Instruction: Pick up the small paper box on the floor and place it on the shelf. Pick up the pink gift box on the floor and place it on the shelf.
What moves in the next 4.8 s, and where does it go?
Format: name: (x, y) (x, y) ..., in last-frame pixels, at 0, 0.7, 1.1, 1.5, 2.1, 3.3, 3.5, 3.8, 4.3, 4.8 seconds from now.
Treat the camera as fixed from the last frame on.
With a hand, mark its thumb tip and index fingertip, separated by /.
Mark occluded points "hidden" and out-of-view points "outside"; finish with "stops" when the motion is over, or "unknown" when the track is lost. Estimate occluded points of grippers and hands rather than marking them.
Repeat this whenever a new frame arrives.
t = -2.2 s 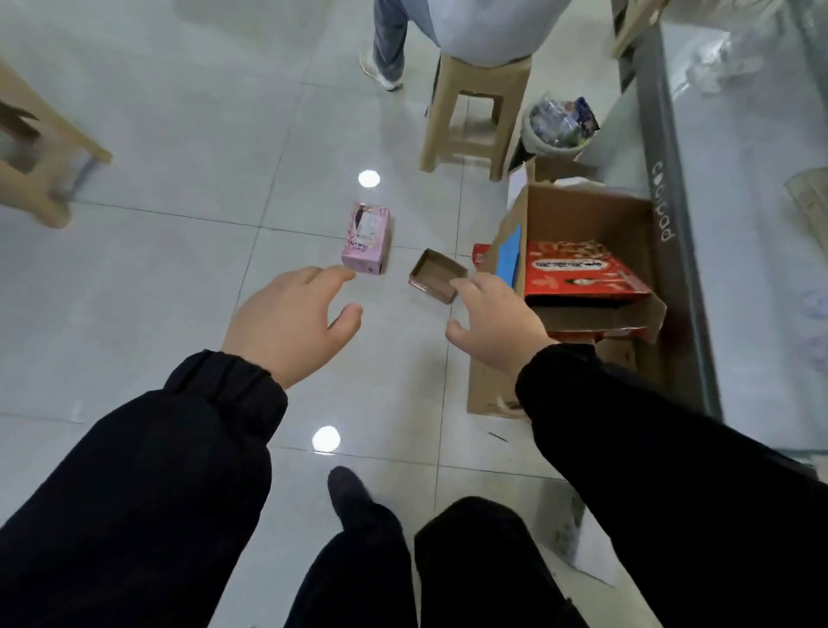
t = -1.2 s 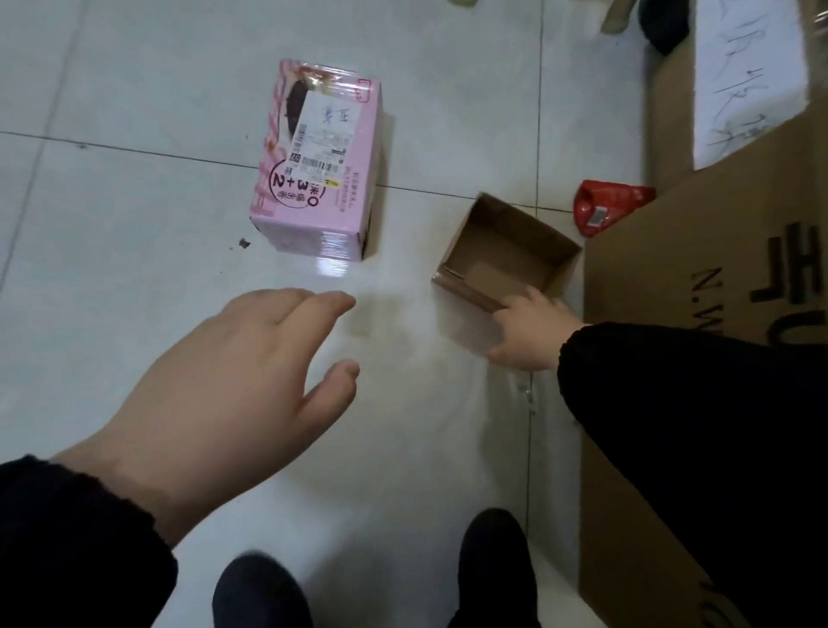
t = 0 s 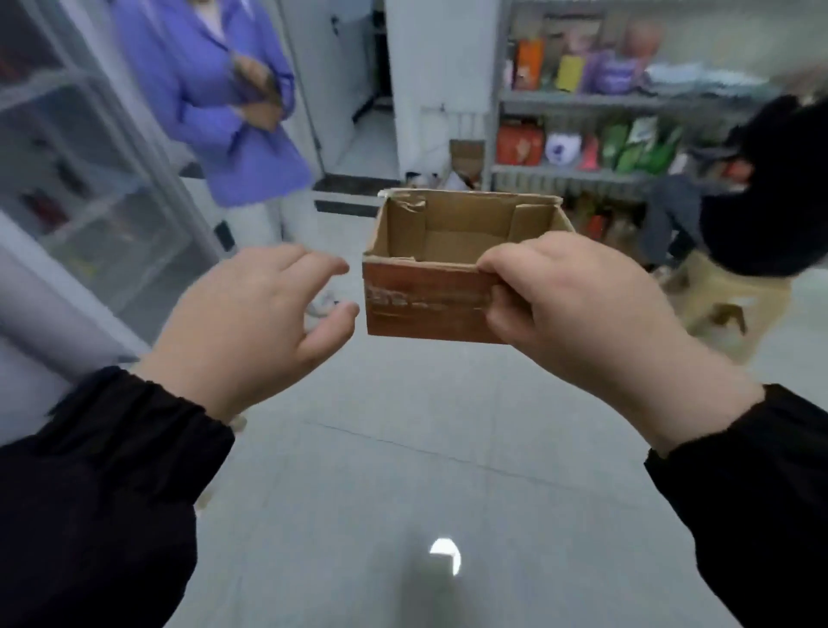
small open brown cardboard box: (459, 265) outside outside hidden hidden outside stops
right hand: (500, 288)/(492, 279) outside outside unknown

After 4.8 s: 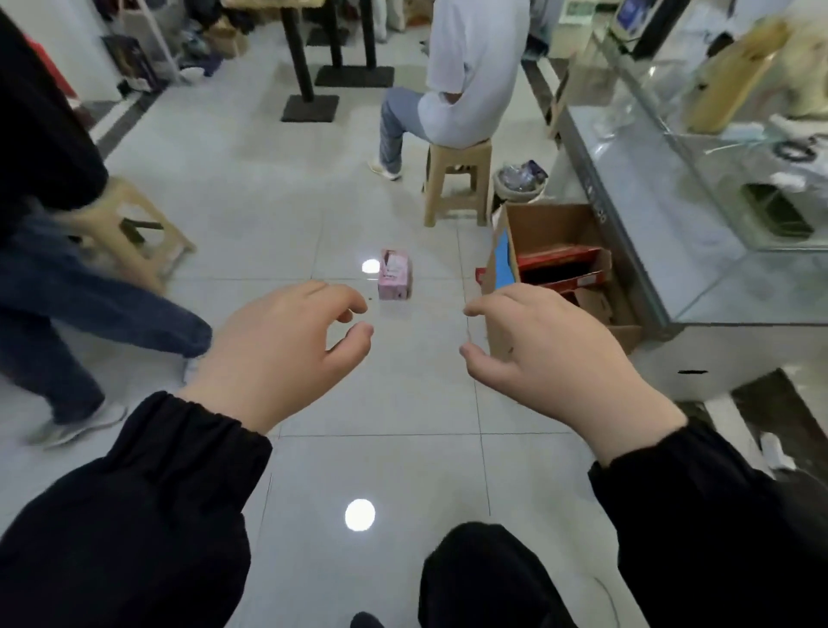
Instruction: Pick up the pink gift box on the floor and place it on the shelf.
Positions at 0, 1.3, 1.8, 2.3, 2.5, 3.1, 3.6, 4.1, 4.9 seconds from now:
pink gift box: (395, 274) (395, 274) (395, 274) (381, 266) (362, 249) (232, 128) outside hidden hidden
left hand: (364, 320)/(364, 307) (372, 199)/(370, 199) (386, 264)/(373, 264) (379, 267)/(379, 268) (357, 240)/(350, 235) (247, 88)/(224, 72) unknown
right hand: (462, 341)/(464, 305) (412, 201)/(418, 197) (415, 259)/(422, 257) (391, 256)/(389, 255) (371, 232)/(370, 230) (265, 83)/(249, 77) outside unknown

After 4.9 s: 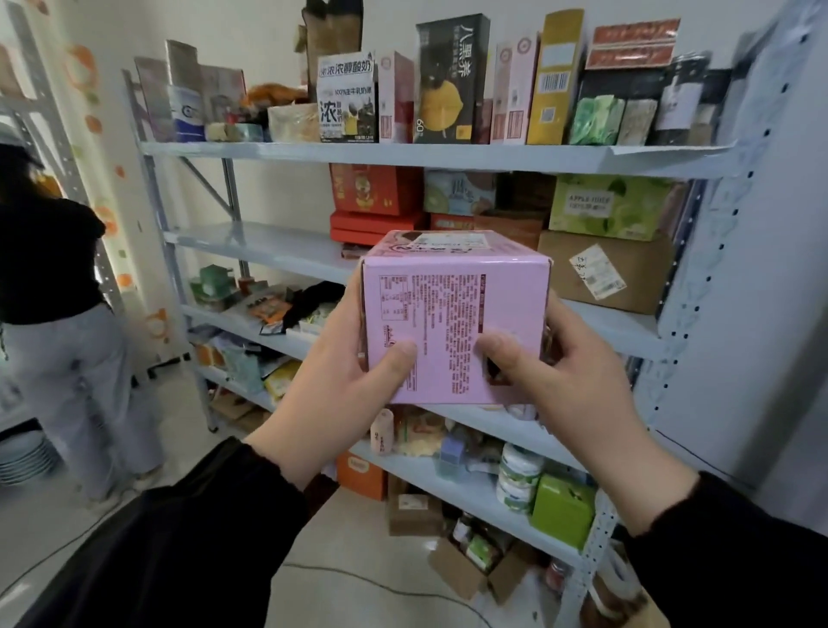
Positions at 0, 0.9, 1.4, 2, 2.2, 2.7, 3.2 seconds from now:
pink gift box: (455, 317) (355, 233) (400, 201) (420, 211) (407, 204) (429, 207) (435, 208)
left hand: (411, 340)/(405, 271) (356, 262)/(359, 229) (383, 219)/(389, 199) (387, 211)/(388, 211) (383, 201)/(390, 197) (410, 207)/(415, 200) (416, 211)/(418, 206)
right hand: (487, 339)/(499, 279) (378, 265)/(392, 243) (406, 228)/(433, 197) (446, 207)/(472, 192) (442, 204)/(460, 194) (460, 210)/(472, 196) (466, 210)/(478, 196)

